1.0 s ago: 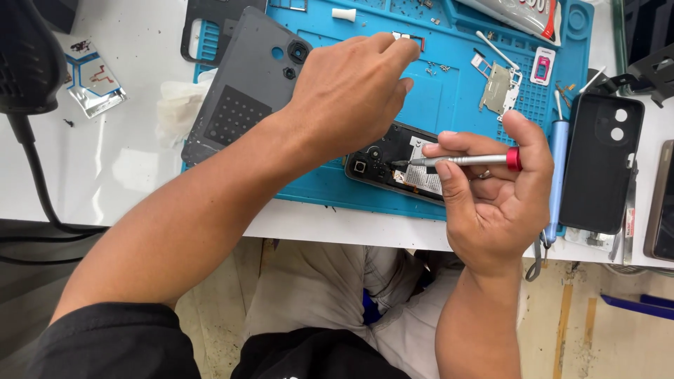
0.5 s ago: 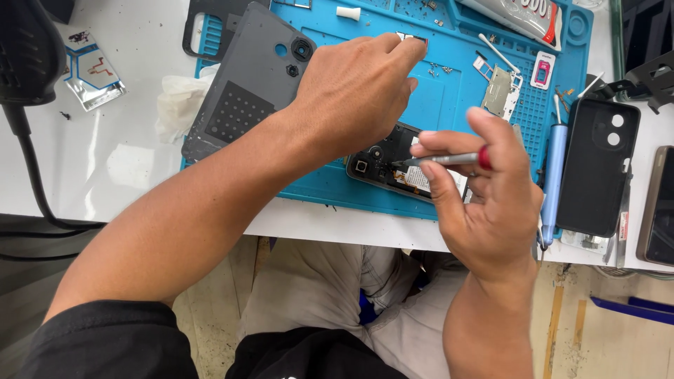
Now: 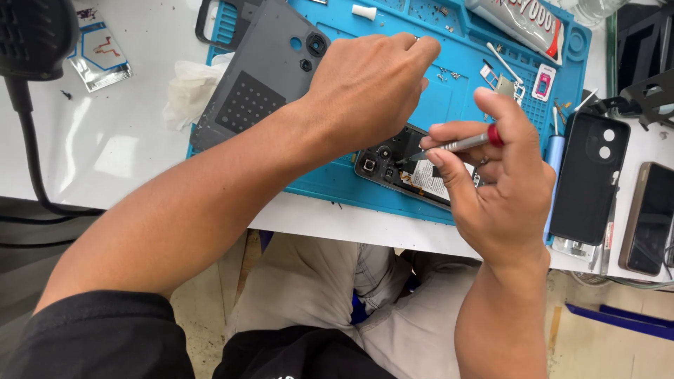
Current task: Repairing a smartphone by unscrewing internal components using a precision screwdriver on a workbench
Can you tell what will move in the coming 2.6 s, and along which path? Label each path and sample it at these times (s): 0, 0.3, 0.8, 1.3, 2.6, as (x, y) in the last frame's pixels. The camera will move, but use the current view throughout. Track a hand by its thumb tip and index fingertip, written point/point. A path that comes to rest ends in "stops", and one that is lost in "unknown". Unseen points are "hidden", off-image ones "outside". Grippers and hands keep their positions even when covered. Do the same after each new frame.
silver precision screwdriver with red cap: (454, 146) (469, 146) (519, 156) (526, 159) (463, 165)
left hand: (418, 77)/(413, 68) (413, 106)/(422, 107) (430, 166)/(420, 161) (429, 148)/(430, 158) (389, 96)/(377, 99)
right hand: (433, 147)/(479, 101) (455, 144)/(514, 99) (521, 150)/(589, 131) (530, 155)/(595, 138) (455, 161)/(512, 134)

